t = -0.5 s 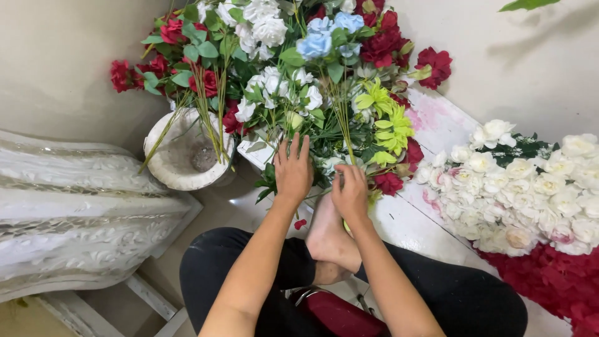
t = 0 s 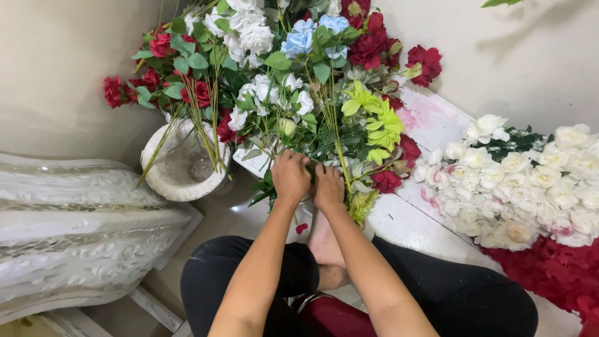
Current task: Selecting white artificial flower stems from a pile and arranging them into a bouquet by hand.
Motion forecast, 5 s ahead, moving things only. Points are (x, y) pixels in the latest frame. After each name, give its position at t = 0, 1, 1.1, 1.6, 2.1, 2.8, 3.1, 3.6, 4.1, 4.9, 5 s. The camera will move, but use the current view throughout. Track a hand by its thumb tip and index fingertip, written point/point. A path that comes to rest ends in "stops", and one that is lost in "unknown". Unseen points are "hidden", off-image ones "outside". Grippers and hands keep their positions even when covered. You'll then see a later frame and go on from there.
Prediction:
lime green artificial flower bunch: (374, 122) (348, 76) (346, 75) (375, 68) (397, 66) (421, 115) stops
light blue artificial rose bunch: (316, 51) (296, 46) (299, 46) (301, 54) (298, 59) (307, 61) stops
left hand: (309, 159)/(306, 164) (303, 158)/(282, 134) (296, 158)/(283, 121) (302, 173)/(314, 149) (302, 170)/(299, 156) (318, 197)/(304, 179) (314, 217)/(304, 195) (329, 258)/(332, 231) (319, 203)/(316, 177) (308, 7)/outside (305, 0)/outside
right hand: (322, 192)/(320, 170) (329, 164)/(334, 165) (332, 164)/(336, 165) (356, 156)/(360, 152) (376, 155)/(375, 152) (343, 213)/(352, 190) (342, 222)/(346, 201) (388, 246)/(389, 226) (388, 196)/(389, 174) (315, 8)/outside (312, 2)/outside

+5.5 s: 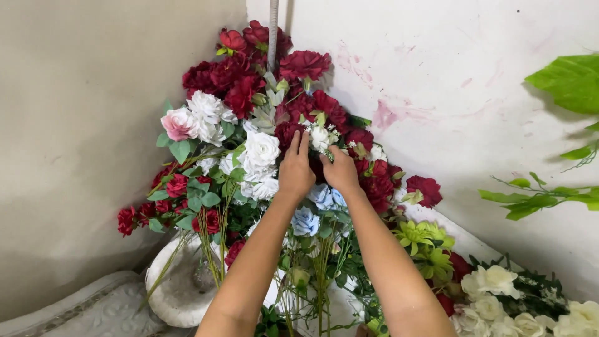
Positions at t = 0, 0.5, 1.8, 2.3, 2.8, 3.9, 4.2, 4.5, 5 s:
white artificial flower bunch with green stem: (323, 140) (353, 136) (429, 254) outside outside outside outside outside outside
left hand: (306, 166)/(305, 132) (339, 163)/(315, 124) (408, 270)/(368, 236) outside outside outside outside outside outside
right hand: (320, 155)/(328, 149) (365, 154)/(361, 157) (400, 272)/(412, 255) outside/(447, 333) outside outside outside outside outside

